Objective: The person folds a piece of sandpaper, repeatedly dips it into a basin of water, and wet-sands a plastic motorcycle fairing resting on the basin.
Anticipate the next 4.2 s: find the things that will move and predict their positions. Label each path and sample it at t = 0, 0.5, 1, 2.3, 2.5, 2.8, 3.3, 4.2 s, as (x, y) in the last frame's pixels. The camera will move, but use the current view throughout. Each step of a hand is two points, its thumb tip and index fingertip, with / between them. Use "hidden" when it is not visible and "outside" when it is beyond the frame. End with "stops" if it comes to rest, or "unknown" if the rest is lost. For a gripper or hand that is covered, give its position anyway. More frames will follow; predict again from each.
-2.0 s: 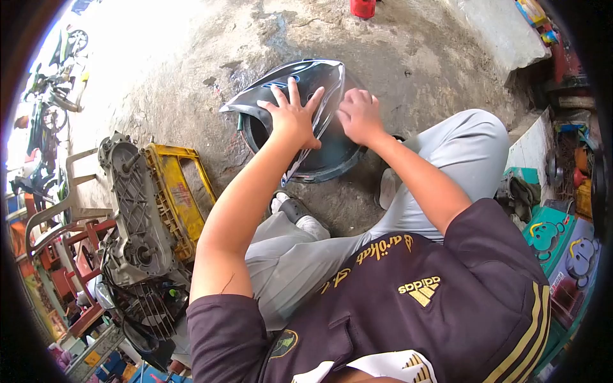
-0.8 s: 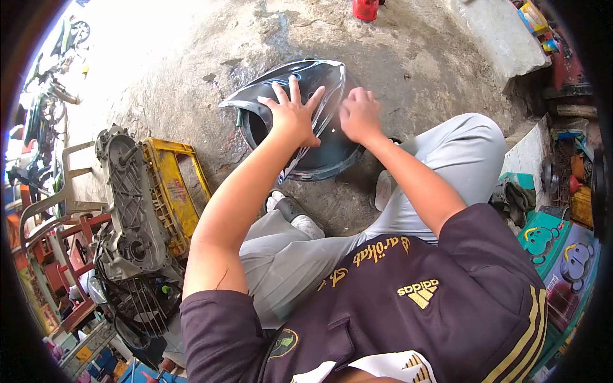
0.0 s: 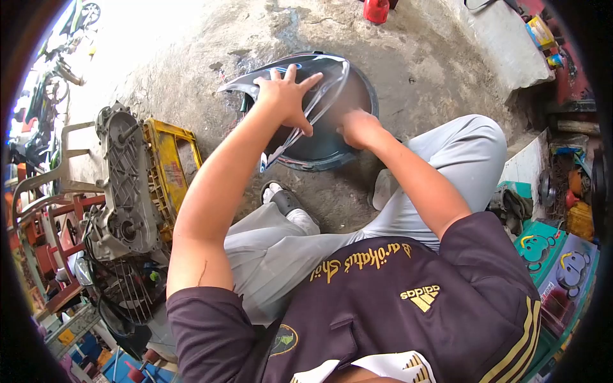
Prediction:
black plastic motorcycle fairing with blue decals: (292, 91) (263, 90) (263, 95) (262, 97) (264, 98) (270, 102) stops
left hand: (303, 134)/(320, 74) (286, 125)/(285, 62) (294, 133)/(290, 75) (295, 129)/(291, 73) (297, 128)/(292, 73) (302, 136)/(297, 80) (293, 152)/(305, 102) (296, 150)/(305, 103)
right hand: (340, 131)/(343, 127) (337, 124)/(342, 123) (337, 97)/(338, 98) (332, 95)/(323, 97) (328, 66)/(321, 78) (330, 62)/(329, 75) (335, 98)/(337, 100) (332, 136)/(338, 136)

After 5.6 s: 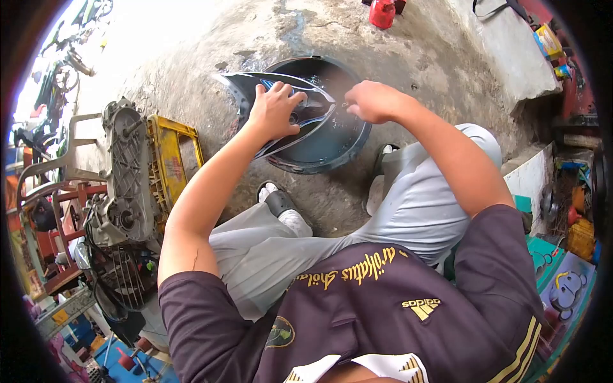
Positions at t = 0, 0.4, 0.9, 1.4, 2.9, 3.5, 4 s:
black plastic motorcycle fairing with blue decals: (280, 105) (282, 98) (275, 101) (294, 94) (292, 100) stops
small folded piece of dark sandpaper: (346, 104) (351, 120) (347, 125) (350, 129) (305, 146) (294, 72) hidden
left hand: (294, 129)/(303, 96) (294, 109)/(299, 74) (288, 113)/(298, 86) (293, 88)/(296, 57) (281, 120)/(284, 74) (291, 108)/(293, 79) (293, 111)/(295, 79)
right hand: (351, 111)/(353, 106) (357, 127)/(359, 121) (354, 132)/(355, 126) (355, 137)/(355, 131) (303, 146)/(307, 151) (287, 69)/(294, 79) (317, 74)/(315, 86)

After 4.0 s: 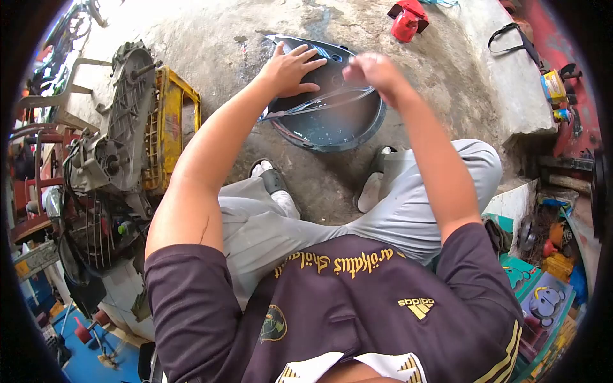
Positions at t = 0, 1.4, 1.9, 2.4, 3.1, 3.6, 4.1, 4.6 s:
small folded piece of dark sandpaper: hidden hidden (337, 17) (344, 18) hidden hidden (373, 46) hidden
left hand: (316, 88)/(324, 60) (313, 82)/(314, 54) (316, 85)/(322, 57) (315, 85)/(322, 57) (301, 93)/(313, 54) (304, 98)/(317, 55) (303, 106)/(317, 59) (302, 105)/(316, 59)
right hand: (352, 58)/(345, 68) (341, 86)/(343, 97) (332, 20)/(331, 30) (339, 21)/(340, 31) (324, 117)/(329, 114) (344, 95)/(343, 106) (370, 48)/(369, 56) (354, 119)/(355, 116)

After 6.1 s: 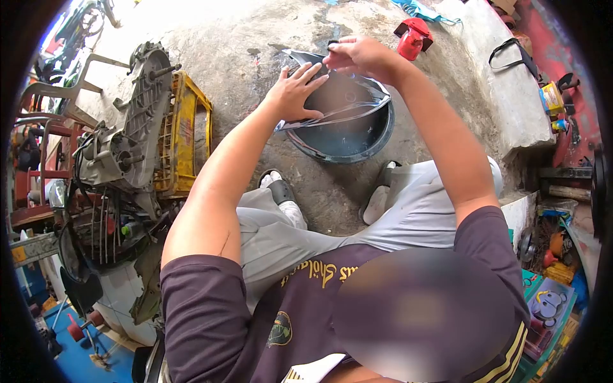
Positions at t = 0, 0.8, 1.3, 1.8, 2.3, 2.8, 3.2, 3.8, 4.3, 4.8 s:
small folded piece of dark sandpaper: (332, 43) (334, 81) (335, 103) (311, 62) (310, 63) (322, 112) (329, 139) (337, 64) (314, 36) (309, 40)
left hand: (320, 116)/(324, 76) (287, 118)/(303, 73) (289, 119)/(292, 82) (299, 107)/(294, 85) (297, 103)/(298, 86) (293, 95)/(306, 72) unknown
right hand: (330, 48)/(326, 58) (326, 138)/(331, 140) (334, 100)/(335, 114) (310, 59)/(308, 71) (307, 67)/(305, 76) (339, 147)/(343, 145) (325, 133)/(325, 142) (335, 62)/(331, 70) (311, 35)/(311, 48) (306, 41)/(307, 52)

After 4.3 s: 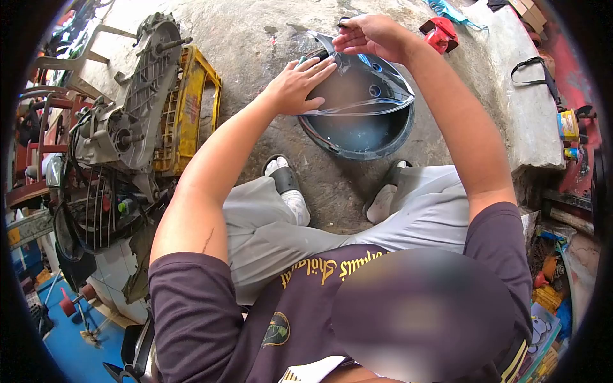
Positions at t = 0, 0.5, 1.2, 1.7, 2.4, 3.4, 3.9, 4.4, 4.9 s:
small folded piece of dark sandpaper: (343, 22) (338, 26) (356, 130) (355, 103) (353, 57) (344, 10) (348, 74) (349, 129) (352, 49)
right hand: (340, 20)/(338, 34) (334, 26)/(333, 37) (358, 132)/(361, 132) (341, 134)/(340, 141) (356, 54)/(351, 67) (344, 7)/(337, 20) (367, 143)/(371, 141) (348, 130)/(351, 138) (350, 46)/(348, 59)

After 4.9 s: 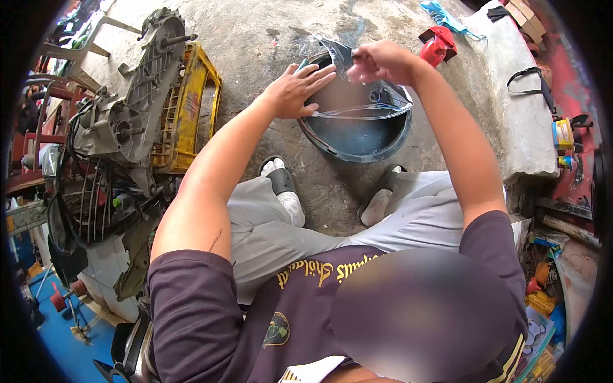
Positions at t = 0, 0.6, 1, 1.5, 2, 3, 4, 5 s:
small folded piece of dark sandpaper: (354, 54) (354, 82) (353, 100) (352, 122) (355, 41) hidden (356, 23) (337, 138)
right hand: (352, 51)/(350, 63) (360, 98)/(358, 109) (353, 136)/(357, 136) (351, 117)/(349, 126) (356, 41)/(348, 49) (344, 135)/(349, 135) (356, 25)/(349, 36) (336, 134)/(334, 141)

